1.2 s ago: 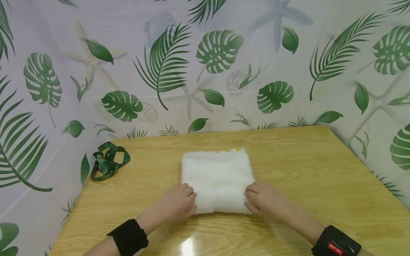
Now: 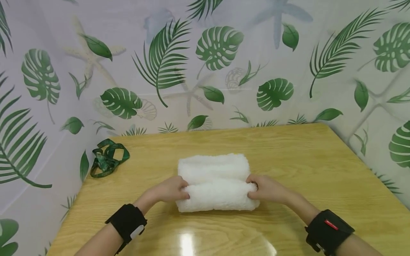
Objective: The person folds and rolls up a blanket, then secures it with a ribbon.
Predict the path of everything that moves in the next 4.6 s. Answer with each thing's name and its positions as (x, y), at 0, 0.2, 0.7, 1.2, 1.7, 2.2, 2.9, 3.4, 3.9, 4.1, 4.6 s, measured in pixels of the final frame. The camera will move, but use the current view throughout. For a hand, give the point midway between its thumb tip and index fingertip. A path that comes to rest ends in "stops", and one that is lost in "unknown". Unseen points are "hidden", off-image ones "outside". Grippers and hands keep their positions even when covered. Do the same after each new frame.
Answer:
white fluffy blanket: (217, 183) (217, 182) (216, 180) (215, 178) (215, 183) (215, 180) (213, 183) (214, 179) (211, 189) stops
left hand: (194, 190) (195, 187) (200, 187) (199, 187) (196, 179) (198, 175) (197, 173) (199, 170) (194, 164) (192, 176) (200, 176)
right hand: (250, 185) (250, 184) (247, 186) (247, 187) (247, 179) (243, 176) (241, 175) (241, 177) (231, 190) (232, 177) (227, 177)

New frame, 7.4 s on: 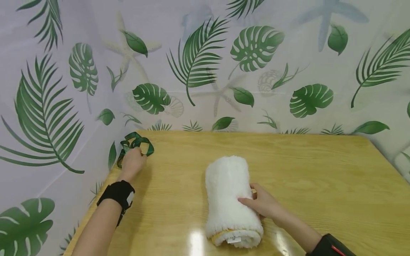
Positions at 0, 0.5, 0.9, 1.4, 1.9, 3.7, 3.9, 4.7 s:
green patterned ribbon: (135, 145) (139, 145) (152, 148) (179, 134) (205, 149) (258, 163) (258, 163) (255, 161)
left hand: (157, 154) (150, 155) (160, 136) (191, 106) (218, 125) (227, 170) (227, 177) (238, 204)

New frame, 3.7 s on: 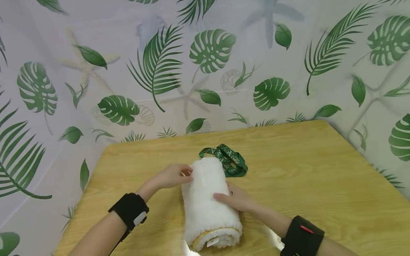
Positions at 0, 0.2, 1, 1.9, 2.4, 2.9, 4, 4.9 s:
white fluffy blanket: hidden (210, 202) (208, 202) (209, 202) (208, 202) (208, 202) (208, 202) (210, 191)
green patterned ribbon: (229, 159) (229, 159) (226, 156) (242, 160) (251, 161) (242, 162) (239, 157) (239, 157)
left hand: (201, 169) (201, 176) (213, 199) (216, 199) (212, 191) (208, 191) (202, 188) (203, 173)

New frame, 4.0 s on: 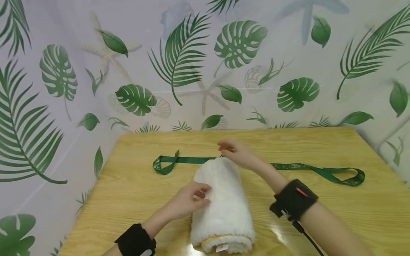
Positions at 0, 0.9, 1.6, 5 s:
white fluffy blanket: (222, 204) (226, 193) (229, 160) (232, 170)
left hand: (217, 189) (219, 174) (223, 151) (159, 153)
right hand: (223, 148) (245, 184) (248, 154) (290, 157)

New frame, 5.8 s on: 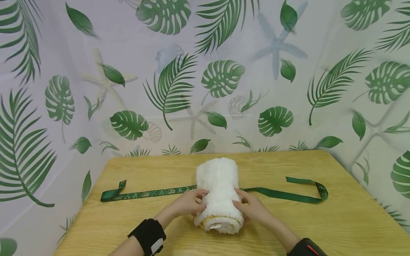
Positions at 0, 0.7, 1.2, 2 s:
white fluffy blanket: (219, 195) (217, 204) (217, 199) (218, 190)
left hand: (214, 194) (213, 200) (211, 192) (213, 182)
right hand: (237, 190) (236, 195) (237, 190) (237, 180)

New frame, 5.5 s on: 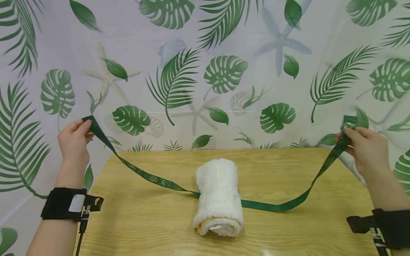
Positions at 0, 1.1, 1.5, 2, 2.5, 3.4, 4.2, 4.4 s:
green patterned ribbon: (245, 204) (189, 176) (203, 181) (222, 179) (227, 179) (223, 179) (229, 177) (226, 178)
left hand: (107, 121) (152, 175) (170, 163) (243, 127) (272, 149) (211, 186) (227, 174) (224, 174)
right hand: (327, 124) (166, 150) (204, 146) (290, 156) (332, 170) (269, 182) (284, 126) (288, 134)

